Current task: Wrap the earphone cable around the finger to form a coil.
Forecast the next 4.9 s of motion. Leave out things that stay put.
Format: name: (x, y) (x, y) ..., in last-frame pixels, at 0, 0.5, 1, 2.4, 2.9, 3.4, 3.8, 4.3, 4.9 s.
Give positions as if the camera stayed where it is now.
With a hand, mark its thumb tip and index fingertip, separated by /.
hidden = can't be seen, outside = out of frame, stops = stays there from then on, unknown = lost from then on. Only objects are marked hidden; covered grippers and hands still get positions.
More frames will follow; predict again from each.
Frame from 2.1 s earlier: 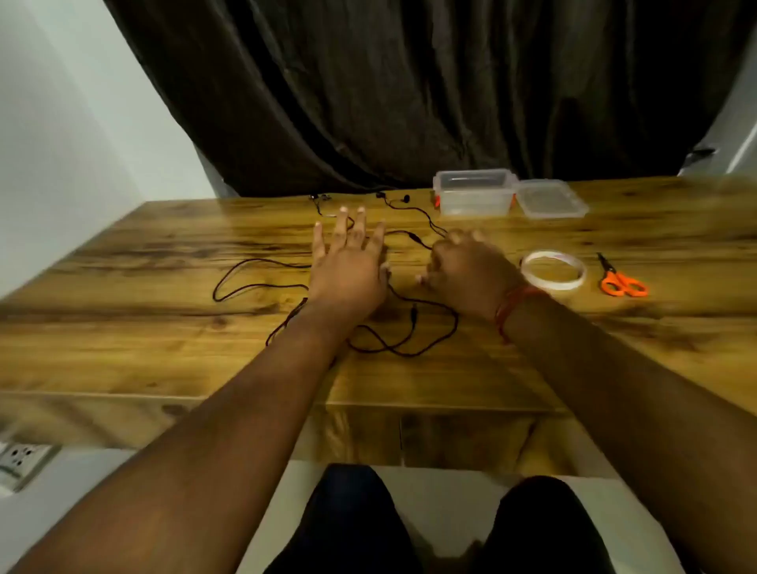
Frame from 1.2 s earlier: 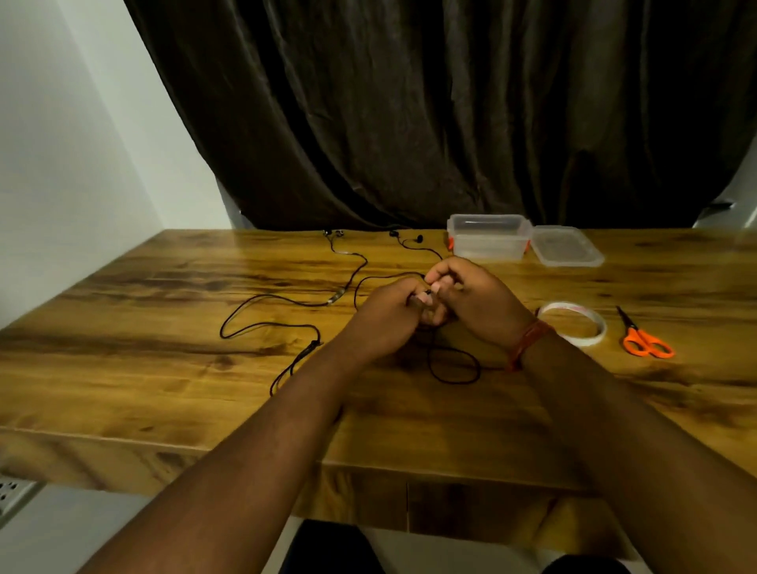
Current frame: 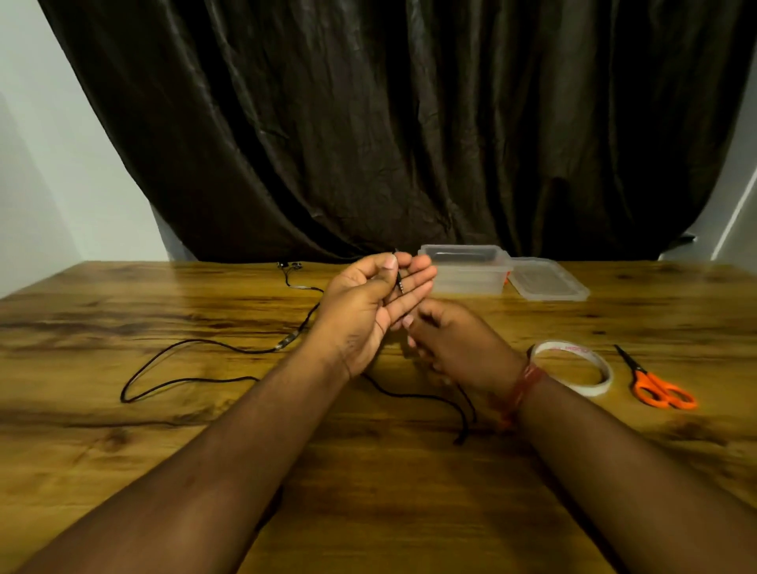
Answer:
black wired earphones: (400, 286) (424, 316) (401, 292) (393, 293) (410, 326) (410, 300) (391, 290) (420, 323) (403, 289)
left hand: (394, 263)/(414, 263) (423, 299)/(444, 310) (395, 262)/(414, 258) (387, 262)/(406, 259) (414, 300)/(429, 315) (403, 275)/(423, 270) (388, 267)/(407, 263) (422, 304)/(437, 316) (393, 264)/(412, 257)
right hand: (405, 321)/(399, 336) (448, 259)/(440, 270) (404, 322)/(407, 338) (403, 326)/(408, 338) (430, 304)/(425, 299) (421, 308)/(411, 317) (401, 323)/(409, 336) (448, 279)/(449, 282) (407, 316)/(408, 336)

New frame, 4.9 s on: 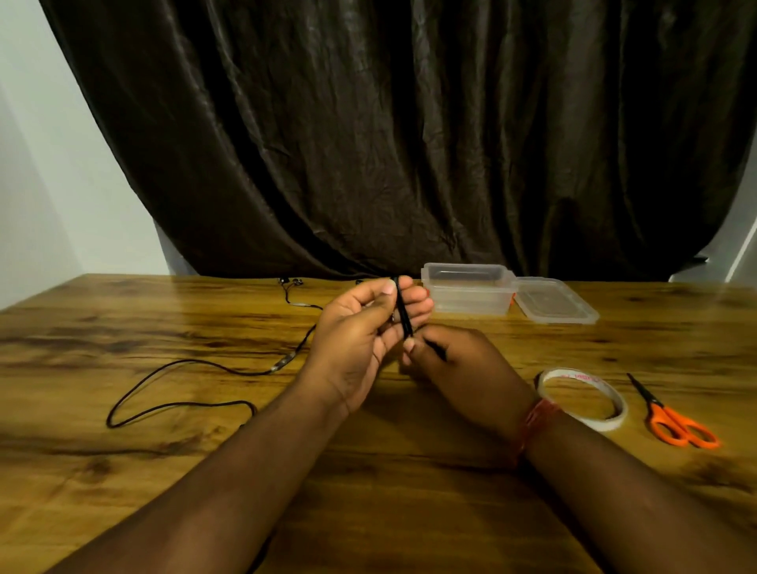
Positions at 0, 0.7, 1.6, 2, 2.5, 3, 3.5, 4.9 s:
black wired earphones: (403, 312) (411, 349) (398, 312) (413, 340) (420, 333) (393, 314) (419, 351) (398, 318)
left hand: (393, 287)/(413, 281) (417, 326)/(431, 339) (390, 286)/(406, 278) (415, 318)/(428, 328) (416, 310)/(437, 310) (383, 289)/(404, 289) (422, 328)/(443, 338) (375, 293)/(389, 300)
right hand: (407, 342)/(409, 363) (431, 327)/(427, 318) (394, 365)/(405, 376) (425, 324)/(419, 327) (438, 317)/(429, 324) (396, 360)/(404, 369) (431, 324)/(436, 324) (402, 350)/(397, 364)

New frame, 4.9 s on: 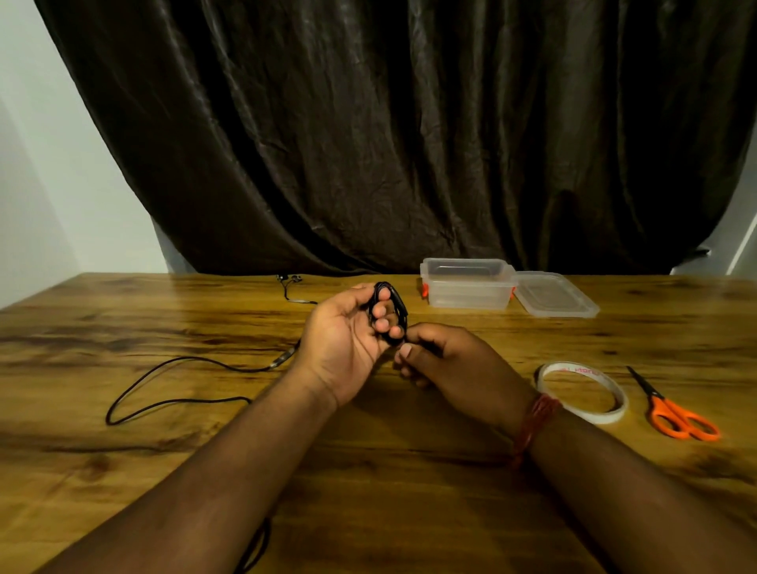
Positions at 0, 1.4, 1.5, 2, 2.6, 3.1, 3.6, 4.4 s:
black wired earphones: (396, 312) (428, 342) (430, 342) (430, 342) (426, 345) stops
left hand: (373, 288)/(387, 295) (414, 310)/(427, 319) (416, 310)/(427, 318) (418, 311)/(428, 312) (413, 308)/(415, 304) (418, 311)/(423, 312) (420, 314)/(428, 312) (419, 312)/(419, 314)
right hand: (401, 345)/(396, 359) (428, 312)/(419, 303) (430, 310)/(420, 302) (431, 310)/(425, 302) (431, 312)/(425, 304) (427, 317)/(426, 311) (432, 311)/(431, 307) (430, 315)/(434, 312)

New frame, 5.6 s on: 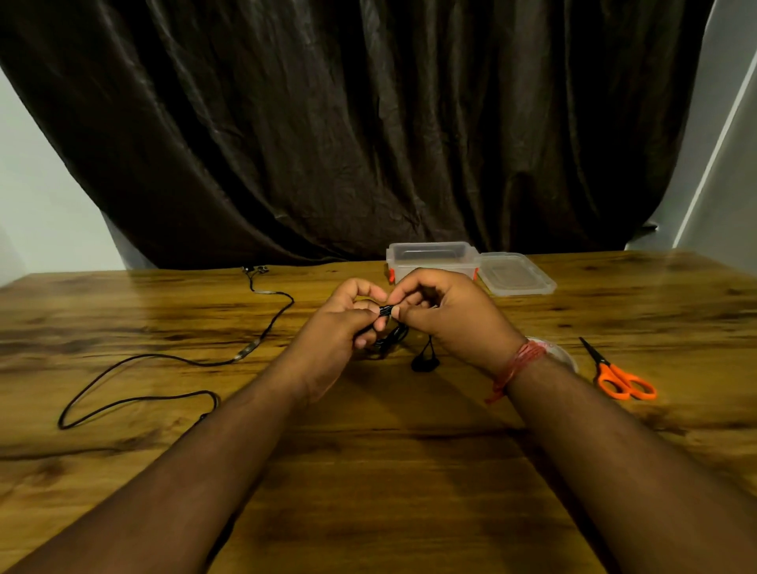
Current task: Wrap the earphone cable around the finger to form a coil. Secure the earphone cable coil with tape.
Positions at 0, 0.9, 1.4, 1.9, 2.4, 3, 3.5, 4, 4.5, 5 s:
black wired earphones: (389, 334) (386, 334) (388, 327) (378, 324) (375, 319) (342, 294) (335, 304) (345, 296) (368, 300) (371, 302)
roll of clear tape: (552, 357) (537, 368) (434, 344) (415, 336) (416, 333) (383, 333) (368, 336) (367, 345) (378, 350) (379, 355)
orange-handled scissors: (614, 375) (614, 375) (614, 375) (614, 375) (614, 375) (614, 375) (614, 375) (614, 375) (614, 375) (626, 396)
left hand: (372, 311)/(385, 300) (382, 308)/(401, 320) (414, 340)/(403, 315) (399, 326)/(397, 323) (390, 318)/(393, 321) (365, 287)/(371, 294) (343, 271)/(350, 282) (347, 270)/(351, 285) (368, 273)/(370, 287) (370, 274)/(375, 286)
right hand: (394, 312)/(390, 303) (518, 391)/(536, 379) (449, 362)/(447, 353) (433, 358)/(435, 350) (433, 353)/(430, 346) (396, 355)/(393, 342) (379, 375)/(382, 357) (379, 378)/(376, 362) (417, 352)/(402, 340) (585, 364)/(594, 363)

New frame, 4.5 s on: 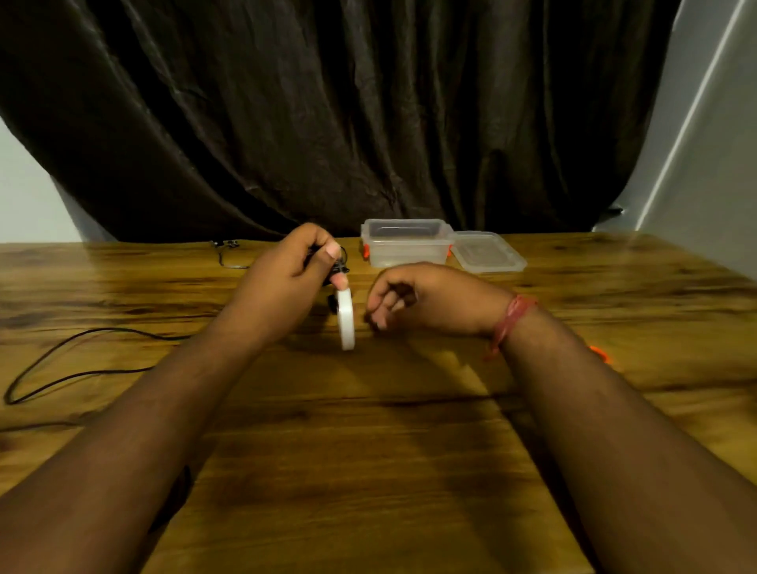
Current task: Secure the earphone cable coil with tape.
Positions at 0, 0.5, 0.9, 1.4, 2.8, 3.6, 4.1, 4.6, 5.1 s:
orange-handled scissors: (600, 354) (581, 360) (568, 356) (535, 349) (373, 305) (375, 296) (433, 302) (515, 341) (514, 341)
right hand: (386, 323)/(371, 311) (546, 334)/(554, 333) (562, 335)/(572, 342) (529, 347)/(548, 342) (403, 325)/(390, 294) (410, 309)/(392, 282) (468, 314)/(459, 309) (530, 337)/(536, 337) (368, 302)/(373, 301)

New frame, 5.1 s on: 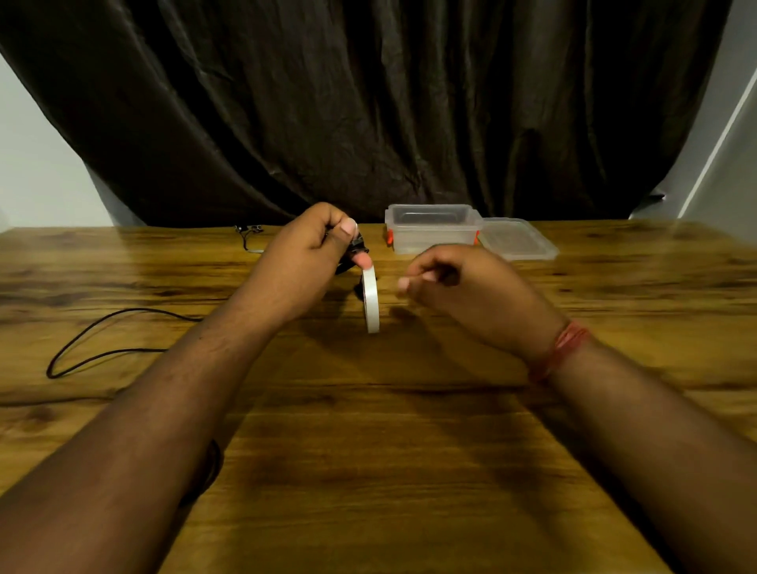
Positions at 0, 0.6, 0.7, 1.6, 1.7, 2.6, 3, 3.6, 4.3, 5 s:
black wired earphones: (354, 250) (355, 251) (356, 254) (383, 276) (384, 289) (408, 300) (403, 303) (407, 290) (410, 294) (408, 284)
roll of clear tape: (370, 299) (412, 297) (435, 299) (516, 313) stops
left hand: (352, 219)/(358, 235) (351, 219)/(359, 234) (353, 223)/(361, 239) (384, 245)/(390, 264) (393, 249)/(400, 269) (408, 260)/(419, 271) (395, 253)/(415, 256) (394, 262)/(402, 260) (400, 266)/(403, 264) (394, 268)/(398, 261)
right hand: (398, 287)/(402, 286) (409, 299)/(424, 310) (431, 304)/(453, 310) (408, 263)/(406, 266) (396, 273)/(398, 269) (424, 246)/(421, 250) (413, 258)/(414, 257) (421, 258)/(419, 255) (417, 263)/(418, 261) (433, 259)/(426, 249)

